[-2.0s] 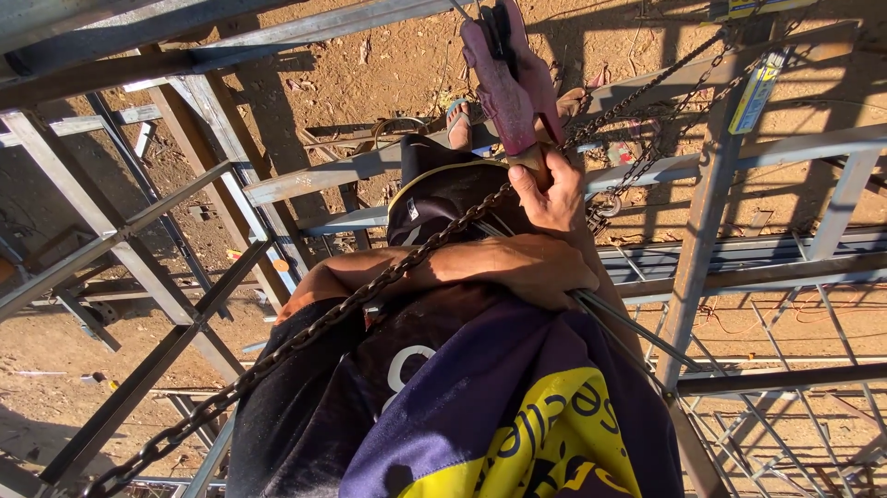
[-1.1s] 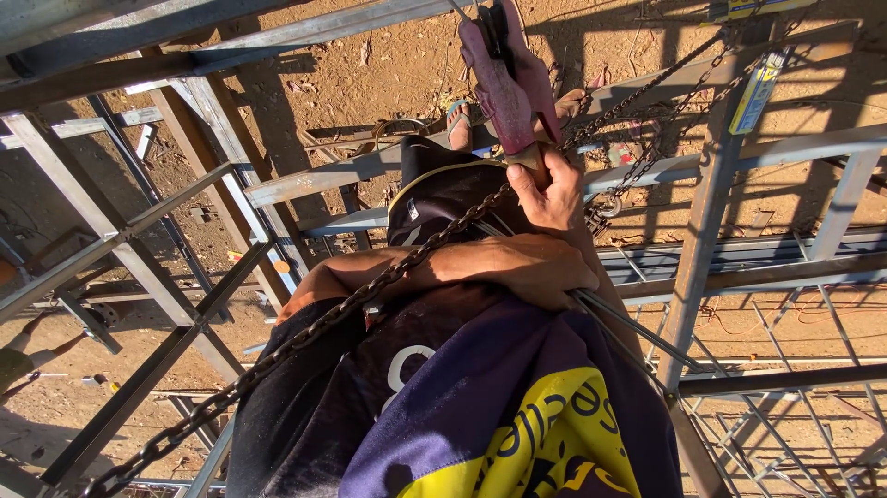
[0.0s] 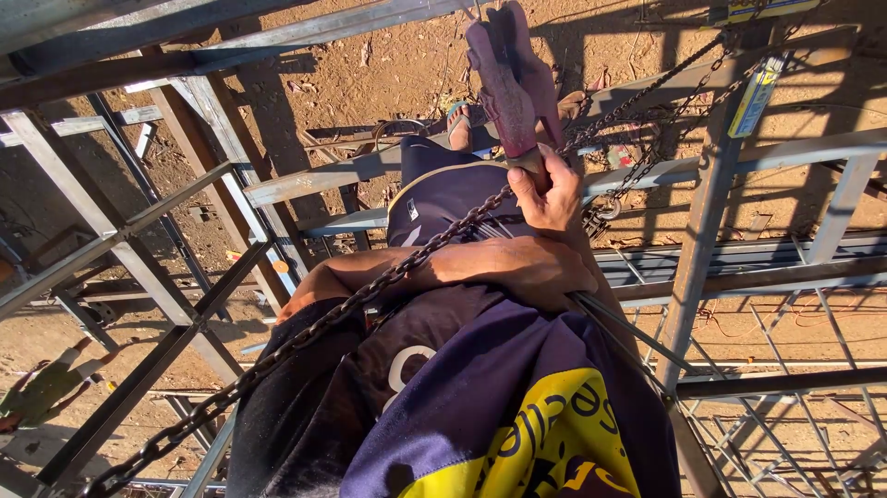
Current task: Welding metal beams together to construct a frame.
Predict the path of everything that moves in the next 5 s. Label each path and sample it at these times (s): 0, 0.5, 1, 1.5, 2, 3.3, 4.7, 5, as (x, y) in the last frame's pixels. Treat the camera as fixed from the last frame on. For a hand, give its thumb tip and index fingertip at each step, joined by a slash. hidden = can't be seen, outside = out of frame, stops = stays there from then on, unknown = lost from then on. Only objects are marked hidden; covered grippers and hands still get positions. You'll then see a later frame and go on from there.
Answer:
left hand: (585, 316)/(566, 299) (591, 316)/(579, 301) (589, 315)/(576, 300) (592, 318)/(580, 301) (592, 319)/(574, 303) (598, 323)/(587, 301) (597, 325)/(595, 307) (598, 325)/(599, 306)

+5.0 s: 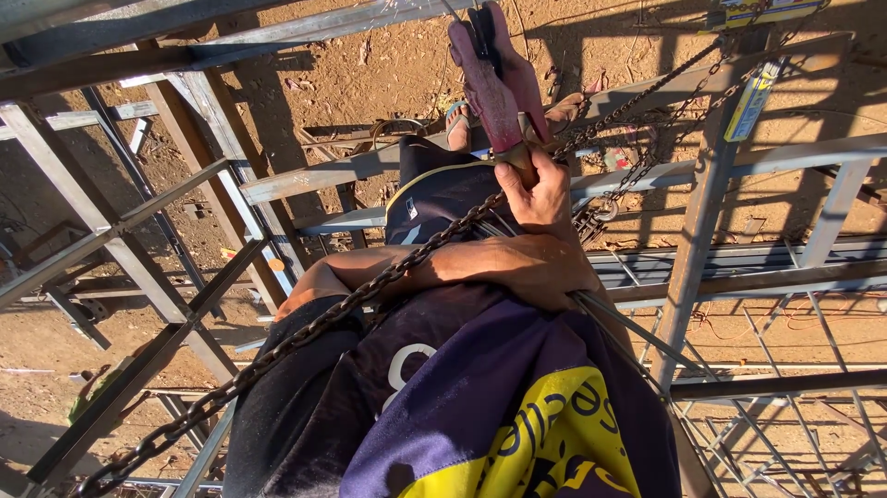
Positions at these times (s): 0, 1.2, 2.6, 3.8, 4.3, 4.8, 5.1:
pink welding electrode holder: (502, 97) (521, 95) (739, 215) (780, 111) (781, 101) (793, 47) (836, 21)
bunch of spare welding rods: (619, 322) (615, 320) (525, 183) hidden hidden hidden hidden
left hand: (597, 326)/(598, 307) (587, 332)/(585, 311) (488, 203)/(479, 185) (605, 173)/(607, 143) (665, 195)/(673, 174) (762, 174)/(765, 126) (821, 124)/(791, 120)
right hand: (500, 166)/(517, 156) (520, 164)/(526, 158) (725, 256)/(664, 252) (748, 184)/(759, 168) (754, 172)/(768, 155) (803, 120)/(830, 91) (855, 86)/(883, 51)

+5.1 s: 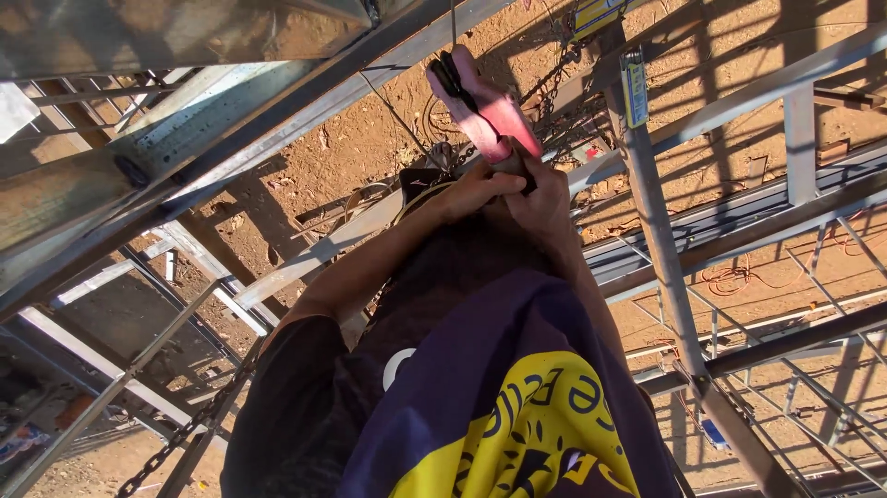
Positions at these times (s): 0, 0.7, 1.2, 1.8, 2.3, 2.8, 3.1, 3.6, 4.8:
pink welding electrode holder: (485, 116) (486, 104) (485, 105) (489, 101) stops
left hand: (529, 181)/(527, 173) (521, 157)/(513, 179) (520, 161)/(520, 176) (520, 152)/(521, 182) (521, 150)/(522, 173) (524, 157)/(524, 170) (522, 160)/(522, 172) (521, 154)/(518, 170) (517, 150)/(516, 169)

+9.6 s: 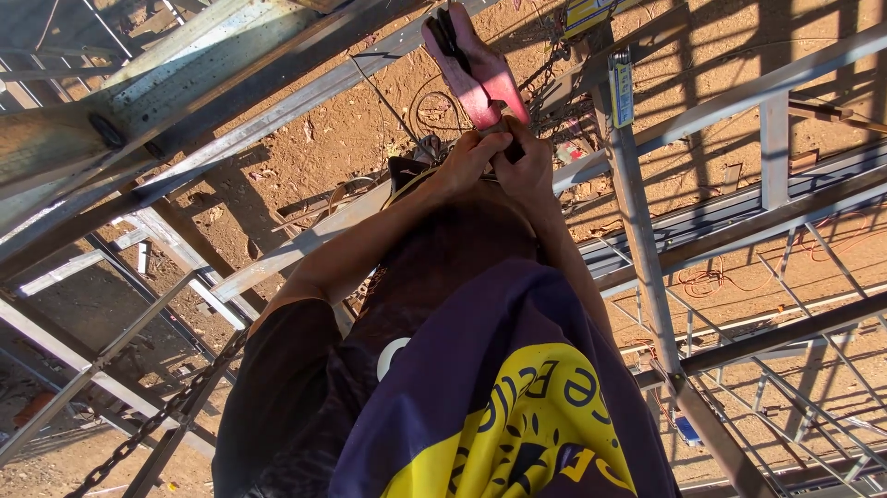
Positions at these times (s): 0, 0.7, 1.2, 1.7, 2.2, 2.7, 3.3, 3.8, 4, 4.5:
left hand: (509, 137)/(505, 157) (504, 132)/(509, 155) (507, 128)/(509, 152) (507, 125)/(507, 148) (507, 132)/(508, 153) (510, 126)/(513, 137) (508, 137)/(510, 152) (509, 133)/(509, 147) stops

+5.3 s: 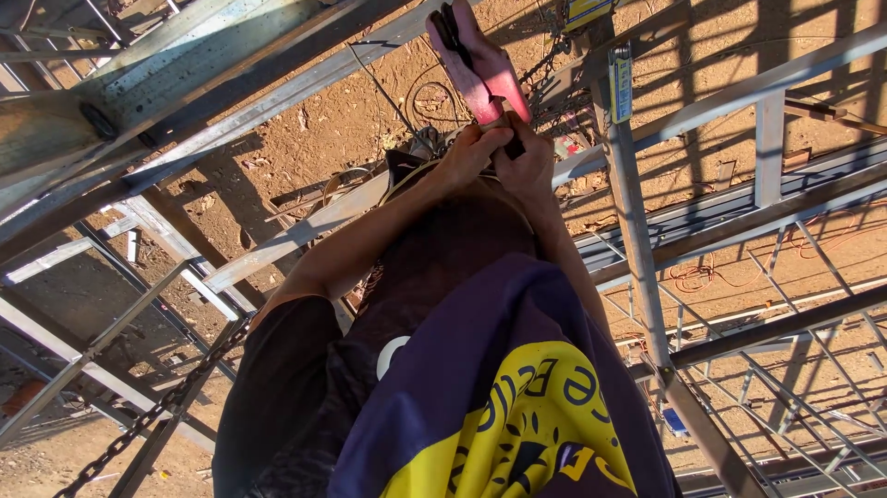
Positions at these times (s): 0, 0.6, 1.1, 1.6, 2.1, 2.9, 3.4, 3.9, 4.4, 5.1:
pink welding electrode holder: (482, 75) (482, 69) (482, 73) (481, 67) (481, 66) (480, 72) (483, 70) (481, 68) (484, 75) (593, 157)
left hand: (512, 135)/(510, 148) (506, 127)/(508, 139) (506, 132)/(506, 146) (507, 126)/(509, 138) (510, 124)/(509, 136) (505, 130)/(505, 141) (505, 128)/(507, 139) (505, 126)/(505, 135) (510, 133)/(510, 147) (469, 168)/(469, 153)
right hand: (500, 133)/(500, 114) (498, 128)/(500, 115) (498, 130)/(501, 115) (499, 132)/(502, 116) (497, 126)/(499, 116) (497, 131)/(499, 116) (499, 129)/(502, 116) (500, 126)/(499, 118) (502, 132)/(504, 125) (571, 203)/(562, 177)

